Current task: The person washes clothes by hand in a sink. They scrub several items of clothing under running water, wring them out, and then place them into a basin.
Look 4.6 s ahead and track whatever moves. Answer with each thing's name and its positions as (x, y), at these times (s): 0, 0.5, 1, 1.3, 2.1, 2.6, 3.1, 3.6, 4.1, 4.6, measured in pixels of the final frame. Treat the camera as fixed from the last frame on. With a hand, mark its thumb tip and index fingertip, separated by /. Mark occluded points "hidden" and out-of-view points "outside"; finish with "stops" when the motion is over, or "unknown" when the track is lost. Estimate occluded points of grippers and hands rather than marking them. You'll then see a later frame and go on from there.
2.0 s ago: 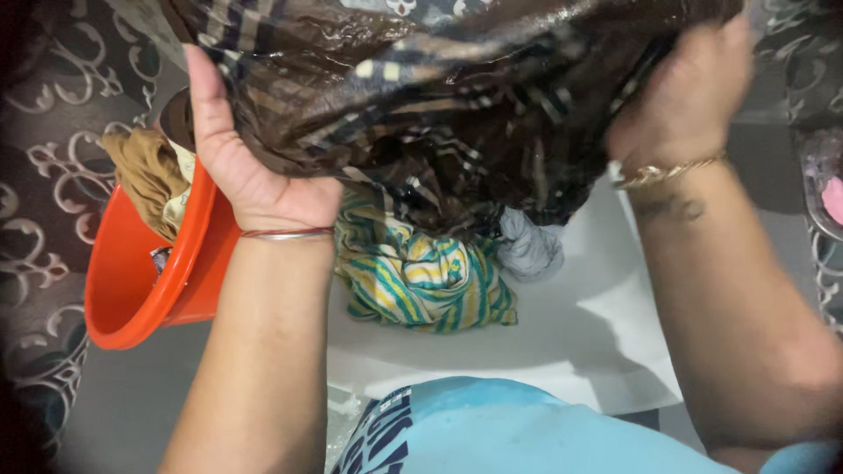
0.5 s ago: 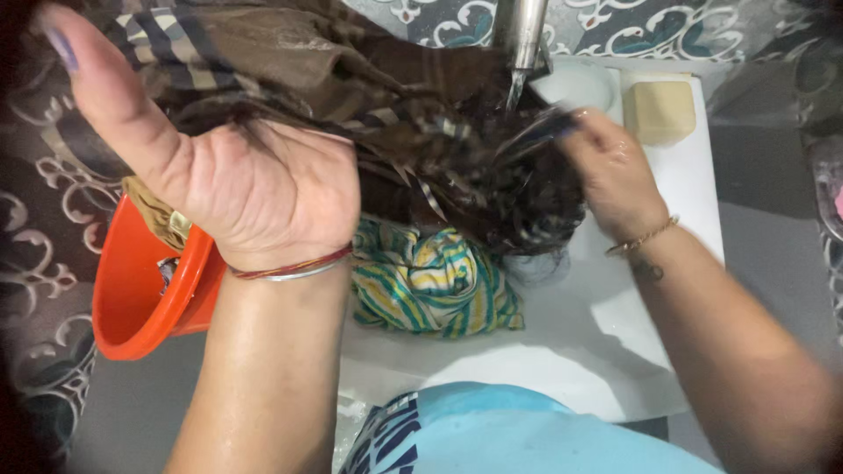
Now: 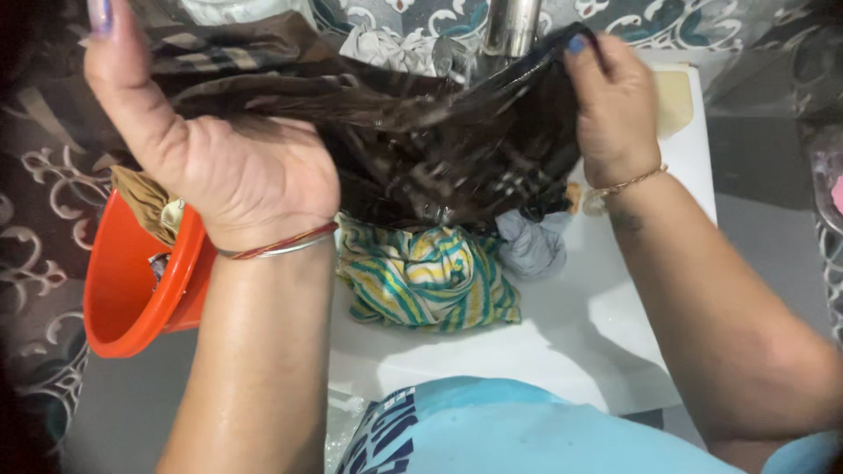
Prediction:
dark brown plaid garment: (395, 125) (359, 107) (387, 126) (551, 156) (492, 233) (471, 227) (476, 235) (479, 236) (494, 211) (475, 191)
left hand: (65, 76)/outside (85, 51)/outside (182, 91)/(325, 30) (414, 181)/(426, 216) (513, 281)/(434, 186) (472, 250)/(490, 229) (480, 255)/(494, 221) (508, 283)/(508, 257) (487, 241)/(522, 221) (507, 217)/(462, 173)
right hand: (589, 53)/(593, 71) (502, 203)/(518, 165) (476, 189)/(473, 142) (653, 82)/(571, 69) (515, 126)/(498, 132) (490, 142)/(488, 133) (511, 150)/(511, 146) (515, 143)/(496, 145) (600, 102)/(501, 92) (464, 131)/(482, 100)

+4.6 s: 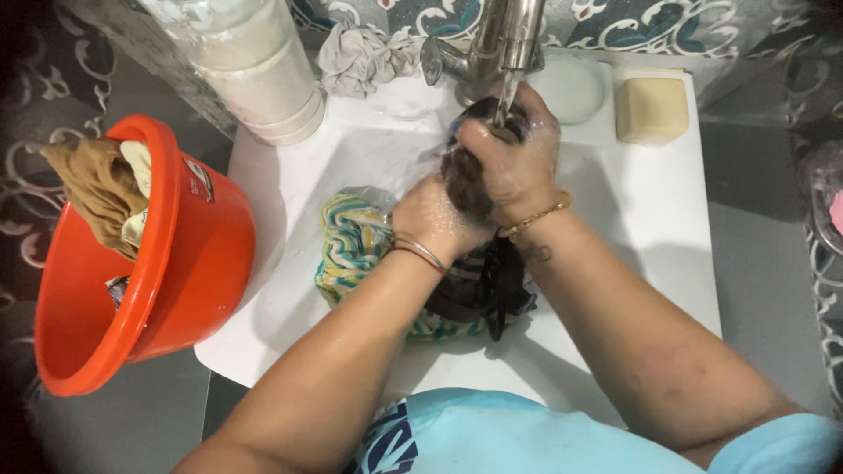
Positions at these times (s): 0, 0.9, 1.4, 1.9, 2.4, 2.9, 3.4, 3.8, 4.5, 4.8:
dark brown plaid garment: (472, 191) (481, 212) (486, 213) (490, 234) (492, 254) (409, 127) (507, 221) (472, 253) (481, 245) (468, 237)
left hand: (504, 217)/(458, 170) (473, 242)/(484, 216) (491, 236)/(506, 201) (450, 201)/(504, 201) (516, 183)/(445, 146) (477, 127)/(460, 121) (453, 191)/(427, 114) (482, 236)/(497, 210) (449, 229)/(501, 239) (353, 229)/(488, 200)
right hand: (461, 128)/(480, 94) (535, 77)/(501, 89) (524, 60)/(483, 75) (575, 67)/(473, 93) (458, 111)/(472, 93) (419, 228)/(450, 181) (539, 150)/(490, 150) (483, 152)/(490, 114) (529, 88)/(497, 92) (482, 161)/(492, 120)

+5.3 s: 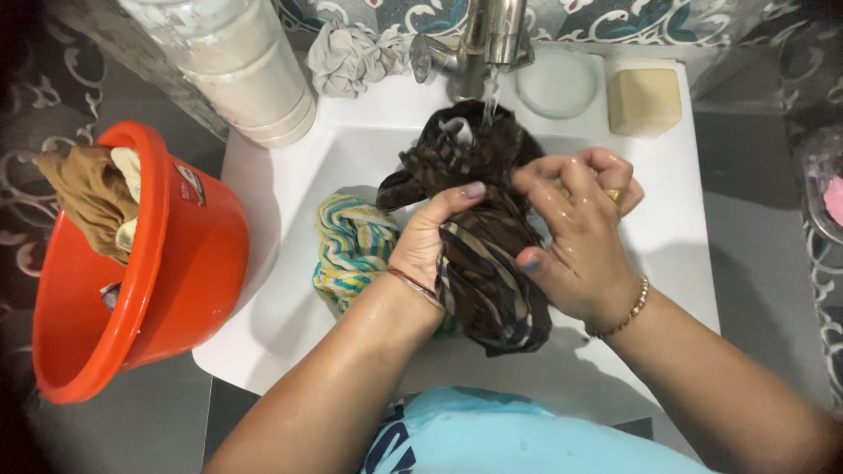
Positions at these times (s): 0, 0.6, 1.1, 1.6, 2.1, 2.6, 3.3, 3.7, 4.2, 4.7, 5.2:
dark brown plaid garment: (481, 224) (516, 230) (481, 174) (485, 220) (497, 215) (487, 227) (469, 165) (486, 206) (478, 196) (483, 173) (514, 159)
left hand: (475, 189)/(502, 200) (499, 188)/(547, 191) (524, 195)/(449, 134) (517, 204)/(507, 174) (469, 172)/(542, 194) (504, 187)/(513, 191) (510, 176)/(438, 145) (474, 130)/(527, 171) (428, 154)/(514, 178) (512, 192)/(483, 134) (520, 201)/(489, 149)
right hand: (529, 255)/(532, 178) (628, 150)/(531, 87) (451, 149)/(490, 132) (456, 106)/(466, 100) (595, 131)/(515, 97) (500, 123)/(467, 83) (439, 118)/(477, 107) (496, 93)/(495, 75) (595, 89)/(479, 88) (460, 110)/(470, 66) (524, 93)/(557, 92)

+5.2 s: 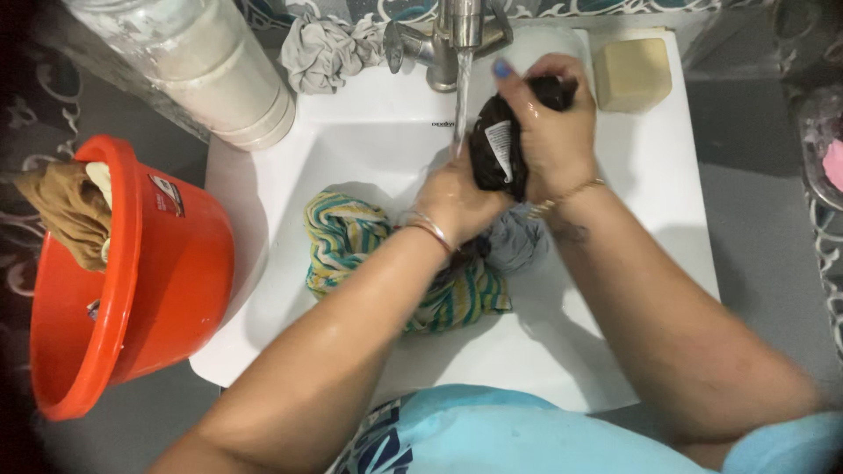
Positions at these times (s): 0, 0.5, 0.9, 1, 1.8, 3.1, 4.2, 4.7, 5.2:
dark brown plaid garment: (501, 147) (493, 194) (509, 152) (509, 165) (537, 247) (312, 210) (115, 197) (174, 205) (132, 218)
small yellow-orange cloth: (519, 182) (519, 182) (519, 182) (519, 182) (519, 182) (519, 182) (519, 182) (519, 182) (510, 164)
orange plastic basin: (132, 276) (132, 276) (132, 276) (132, 276) (132, 276) (132, 276) (169, 196) (157, 234) (141, 241)
left hand: (511, 191)/(476, 139) (503, 222)/(501, 219) (438, 169)/(462, 92) (432, 151)/(466, 78) (517, 169)/(506, 112) (49, 203)/(97, 153) (245, 305)/(227, 296) (158, 213)/(65, 177) (447, 187)/(431, 149)
right hand: (505, 77)/(541, 73) (528, 160)/(506, 124) (538, 190)/(542, 116) (526, 219)/(536, 163) (595, 215)/(478, 236) (327, 315)/(362, 136) (220, 270)/(160, 206) (269, 342)/(216, 288) (522, 168)/(544, 150)

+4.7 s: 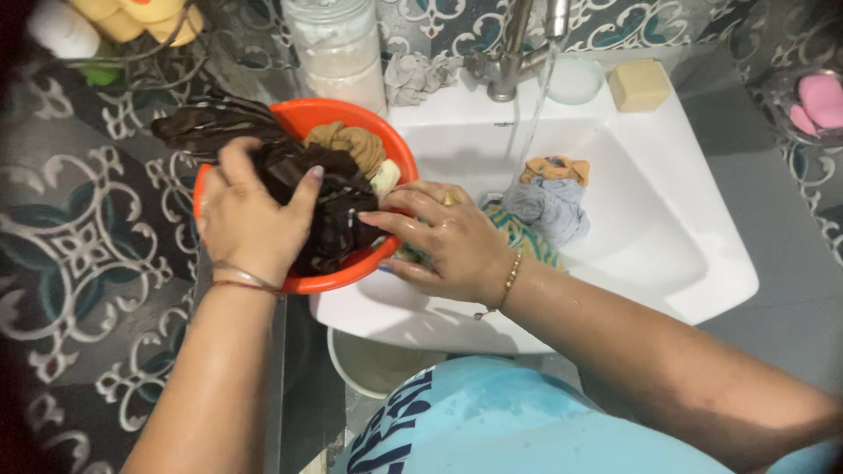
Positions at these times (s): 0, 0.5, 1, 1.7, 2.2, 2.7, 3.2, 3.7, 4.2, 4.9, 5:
dark brown plaid garment: (310, 184) (282, 190) stops
small yellow-orange cloth: (556, 170) (543, 182) (532, 154) (546, 131) (541, 135) (526, 161) (537, 105) (535, 122) (532, 142) (534, 121) (534, 117)
light blue-grey cloth: (549, 208) (549, 208) (549, 208) (549, 208) (549, 208) (549, 208) (541, 233) (601, 73) (535, 140) stops
orange plastic basin: (310, 195) (293, 204) stops
left hand: (320, 175)/(263, 147) (516, 170)/(503, 146) (501, 129)/(508, 141) (510, 129)/(524, 128) (506, 120)/(508, 111) (509, 117)/(525, 134) (526, 110)/(525, 104) (513, 189)/(481, 136) (544, 88)/(522, 100) (514, 83)/(514, 97) (513, 85)/(515, 99)
right hand: (395, 269)/(370, 218) (549, 188)/(564, 176) (551, 108)/(536, 121) (484, 162)/(494, 174) (568, 117)/(549, 104) (526, 123)/(533, 141) (549, 221)/(558, 212) (661, 18)/(626, 24) (531, 170)/(536, 157) (536, 140)/(533, 130) (550, 110)/(539, 116)

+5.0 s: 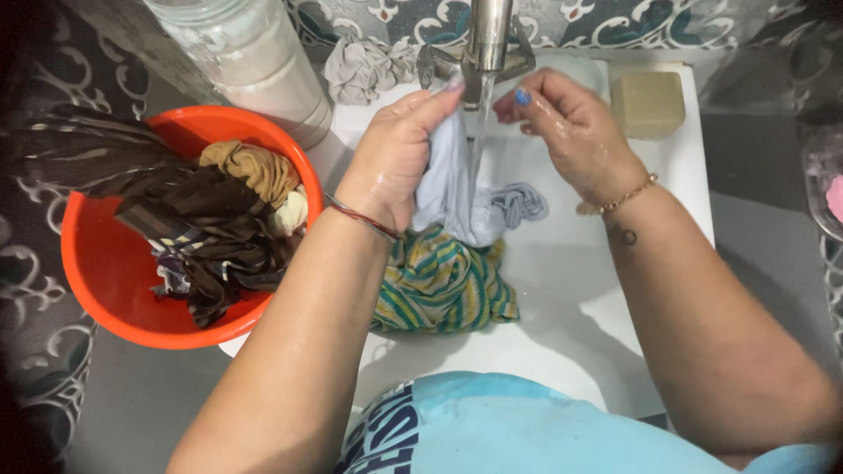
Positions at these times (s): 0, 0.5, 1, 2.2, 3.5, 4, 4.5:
small yellow-orange cloth: (437, 174) (421, 162) hidden hidden (458, 181) (478, 177) (468, 180)
light blue-grey cloth: (461, 191) (466, 153) (503, 153) (497, 164) (481, 101) (462, 130) (500, 146)
left hand: (456, 89)/(463, 104) (402, 48)/(434, 50) (475, 189)/(451, 179) (466, 119)/(455, 136) (410, 83)/(438, 74) (351, 128)/(374, 130) (413, 128)/(492, 129)
right hand: (518, 112)/(508, 115) (505, 218)/(490, 174) (521, 103)/(547, 94) (527, 137)/(549, 102) (474, 238)/(506, 112) (539, 140)/(474, 143) (490, 97)/(457, 104)

